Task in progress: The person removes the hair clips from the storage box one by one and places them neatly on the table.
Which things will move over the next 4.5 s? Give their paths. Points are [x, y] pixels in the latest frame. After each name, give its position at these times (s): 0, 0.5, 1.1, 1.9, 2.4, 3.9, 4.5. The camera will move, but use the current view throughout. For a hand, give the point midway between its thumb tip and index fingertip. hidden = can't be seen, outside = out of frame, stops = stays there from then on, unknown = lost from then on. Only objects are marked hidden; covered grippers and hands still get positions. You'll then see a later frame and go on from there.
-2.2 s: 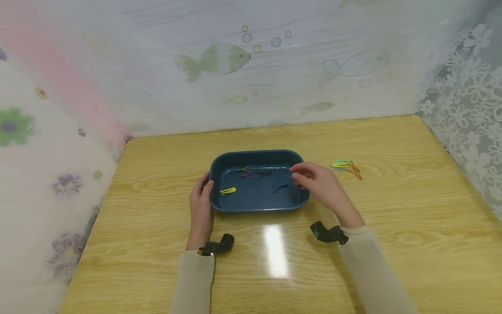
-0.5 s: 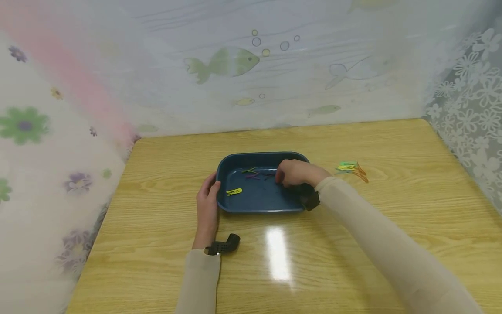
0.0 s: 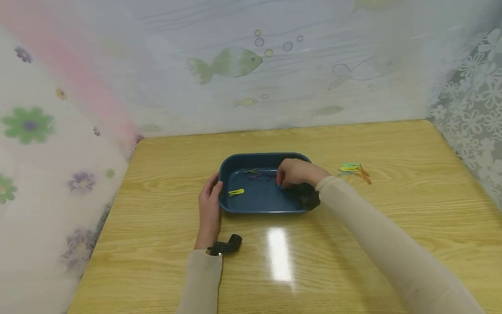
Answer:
blue hair clip: [280, 188] [272, 188] [270, 182] [276, 180] [284, 180] [305, 181] [314, 180]
right hand: [279, 185] [276, 186] [273, 182] [281, 179] [288, 178] [309, 180] [320, 177]

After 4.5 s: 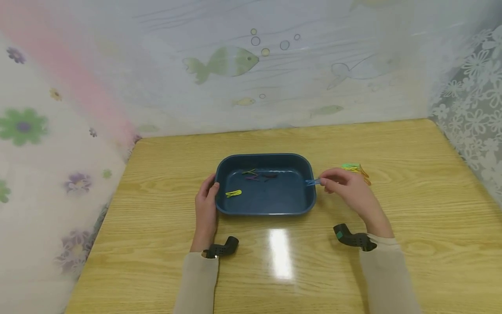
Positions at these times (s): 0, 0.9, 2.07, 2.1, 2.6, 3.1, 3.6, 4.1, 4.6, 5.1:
blue hair clip: [312, 182] [334, 176] [349, 180] [350, 180] stops
right hand: [318, 179] [338, 174] [353, 177] [353, 177] [353, 179] [353, 180] [353, 178] [355, 174] [352, 171] [346, 170]

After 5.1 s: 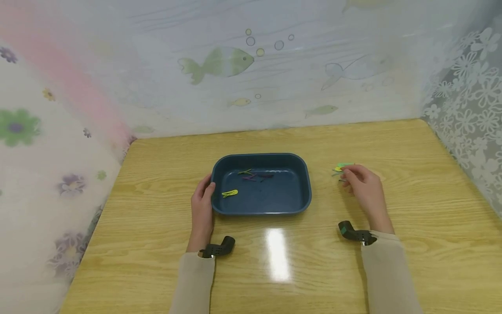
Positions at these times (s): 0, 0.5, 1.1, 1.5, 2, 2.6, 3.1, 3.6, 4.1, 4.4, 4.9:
right hand: [341, 169] [331, 168] [320, 169] [313, 171] [298, 176] [289, 176] [271, 169] [262, 166] [264, 171] [262, 174] [264, 179]

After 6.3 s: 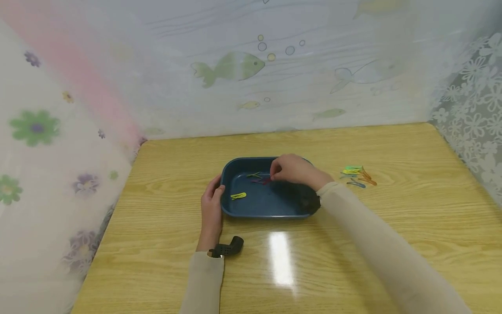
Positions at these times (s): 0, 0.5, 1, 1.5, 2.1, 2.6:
dark red hair clip: [269, 180] [275, 177] [282, 175] [286, 172] [292, 174] [305, 173]
right hand: [270, 179] [274, 173] [282, 172] [288, 170] [296, 175] [307, 174]

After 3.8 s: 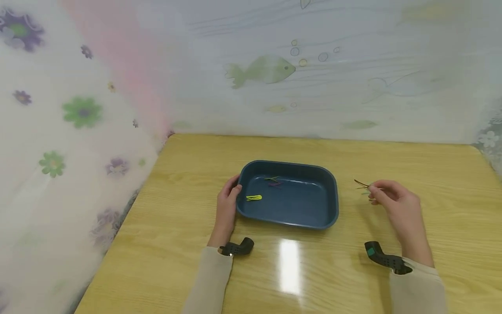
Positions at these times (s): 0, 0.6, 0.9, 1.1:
dark red hair clip: [362, 185] [387, 189] [394, 193] [393, 194]
right hand: [369, 187] [394, 192] [401, 195] [401, 195]

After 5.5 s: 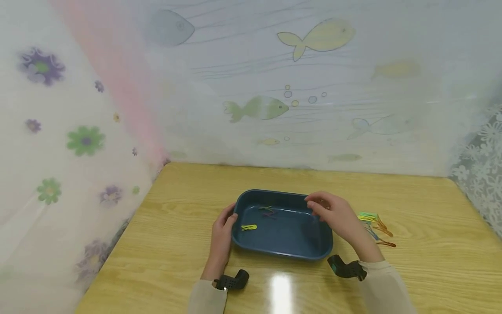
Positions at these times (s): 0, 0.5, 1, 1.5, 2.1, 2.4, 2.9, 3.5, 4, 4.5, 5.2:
purple hair clip: [269, 214] [269, 214] [269, 214] [269, 214] [269, 214] [268, 215] [269, 219] [271, 214] [272, 209] [283, 204] [313, 207]
right hand: [304, 201] [286, 201] [277, 205] [272, 209] [268, 214] [267, 216] [270, 220] [272, 215] [274, 212] [285, 208] [314, 212]

